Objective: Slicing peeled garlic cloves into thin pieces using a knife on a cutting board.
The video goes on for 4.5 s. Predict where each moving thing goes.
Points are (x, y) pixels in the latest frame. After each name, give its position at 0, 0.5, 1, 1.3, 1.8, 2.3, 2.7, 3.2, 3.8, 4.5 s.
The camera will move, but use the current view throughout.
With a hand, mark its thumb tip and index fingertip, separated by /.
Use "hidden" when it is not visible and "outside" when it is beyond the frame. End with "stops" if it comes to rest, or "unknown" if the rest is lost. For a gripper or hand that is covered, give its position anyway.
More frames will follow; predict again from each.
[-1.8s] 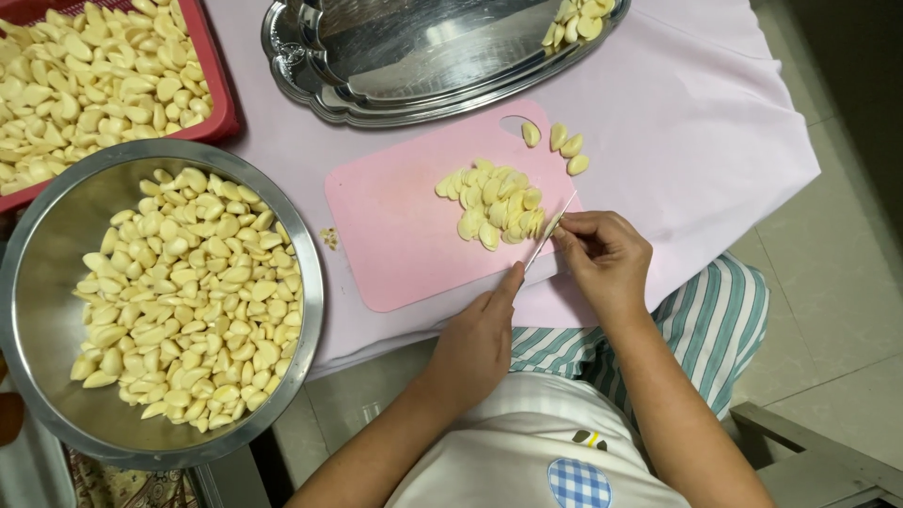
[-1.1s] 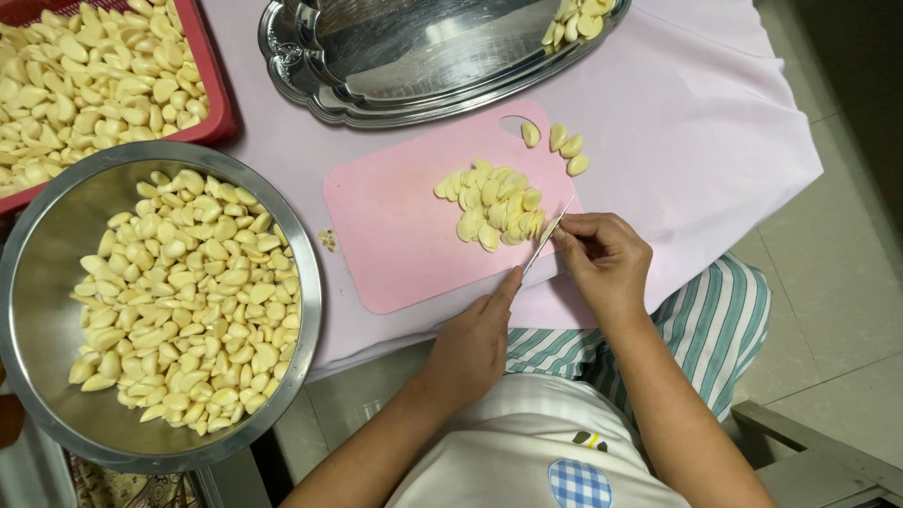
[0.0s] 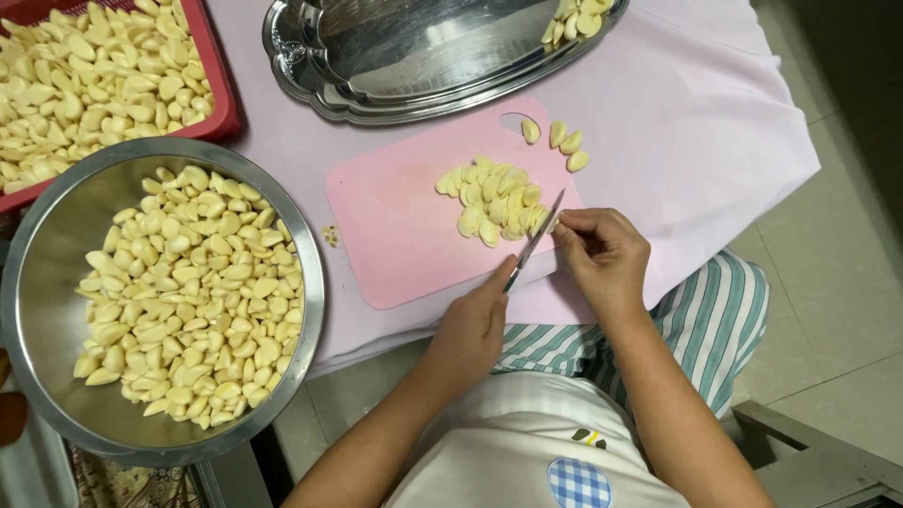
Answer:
small knife with dark handle: (529, 247) (535, 248) (537, 247) (541, 242) (546, 230) (526, 249) (515, 246) (501, 230) (491, 238) (454, 224)
peeled garlic clove: (556, 222) (557, 222) (557, 222) (558, 221) (557, 220) (558, 223) (556, 224) (565, 218) (553, 217) (600, 7)
left hand: (500, 302)/(509, 260) (501, 315)/(512, 269) (506, 310)/(519, 264) (508, 308)/(520, 260) (518, 301)/(530, 246) (494, 300)/(509, 255) (476, 283)/(494, 257) (462, 271)/(479, 246) (445, 280)/(465, 258) (440, 280)/(438, 241)
right hand: (558, 224)/(563, 221) (559, 227)/(565, 221) (559, 224)/(565, 220) (560, 225)/(566, 219) (559, 223)/(565, 220) (553, 230)/(564, 221) (550, 229)/(561, 219) (557, 229)/(571, 211) (549, 231)/(561, 209) (601, 17)/outside

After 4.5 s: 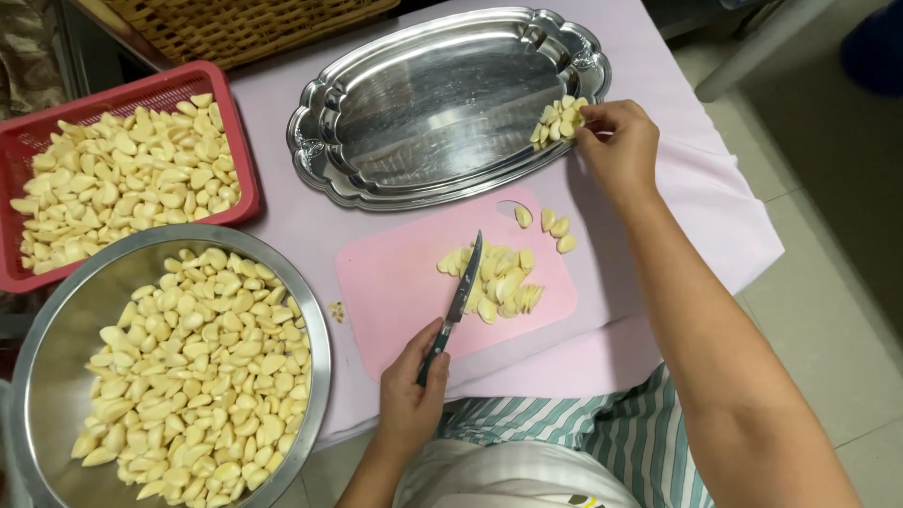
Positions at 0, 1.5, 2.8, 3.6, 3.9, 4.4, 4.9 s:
small knife with dark handle: (456, 305) (469, 317) (529, 330) stops
peeled garlic clove: (566, 244) (586, 304) (551, 302) stops
left hand: (443, 358)/(441, 321) (453, 370)/(457, 334) (503, 396)/(512, 349) (504, 394)/(514, 345) (505, 393)/(515, 346) (504, 386)/(511, 342) (504, 398)/(513, 350)
right hand: (581, 126)/(581, 110) (603, 323)/(590, 289) (551, 310)/(558, 299) stops

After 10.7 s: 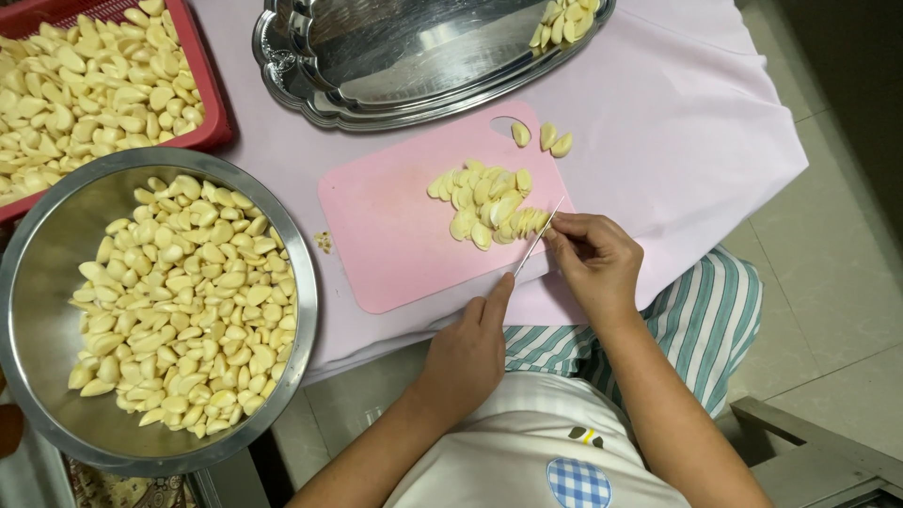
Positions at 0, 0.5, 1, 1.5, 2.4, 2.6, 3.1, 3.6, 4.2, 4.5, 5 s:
left hand: (497, 324)/(508, 276) (500, 324)/(510, 275) (501, 325)/(509, 276) (502, 321)/(511, 272) (498, 313)/(507, 267) (500, 320)/(510, 271) (496, 323)/(507, 276) (497, 323)/(508, 275) (505, 317)/(515, 269) (505, 320)/(514, 272) (504, 307)/(512, 261)

